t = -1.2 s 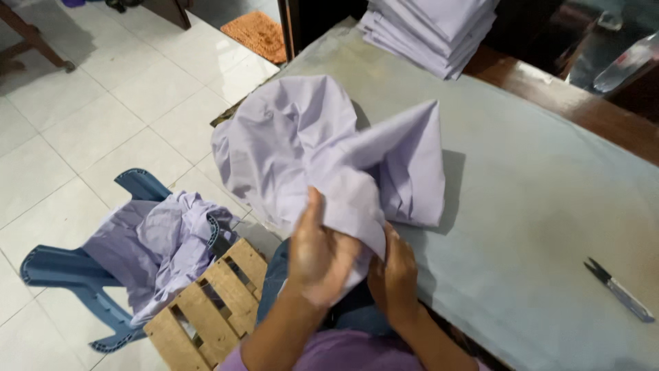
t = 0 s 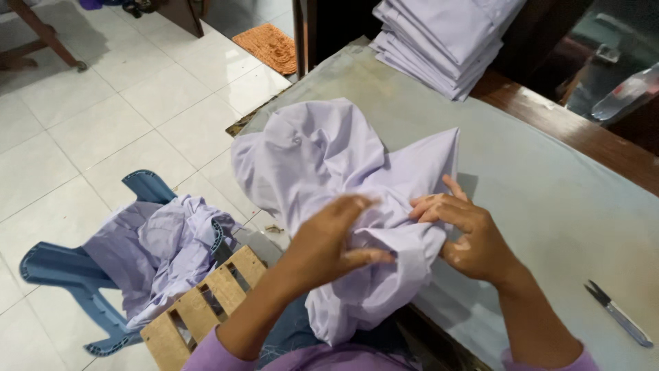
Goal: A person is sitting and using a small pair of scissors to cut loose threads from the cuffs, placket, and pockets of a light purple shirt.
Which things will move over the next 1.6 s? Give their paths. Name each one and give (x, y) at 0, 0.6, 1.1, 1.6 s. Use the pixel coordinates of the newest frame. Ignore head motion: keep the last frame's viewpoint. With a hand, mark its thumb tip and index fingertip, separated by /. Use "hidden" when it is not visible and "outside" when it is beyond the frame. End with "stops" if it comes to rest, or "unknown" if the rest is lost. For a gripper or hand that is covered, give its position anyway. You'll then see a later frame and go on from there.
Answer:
light purple shirt: (345, 206) (358, 210) (359, 224) (398, 193)
left hand: (385, 264)/(375, 209) (366, 221)/(375, 202) (351, 213)/(363, 200) (358, 74)/(364, 66)
right hand: (422, 245)/(422, 239) (459, 259)/(433, 217) (416, 277)/(423, 202) (547, 229)/(520, 220)

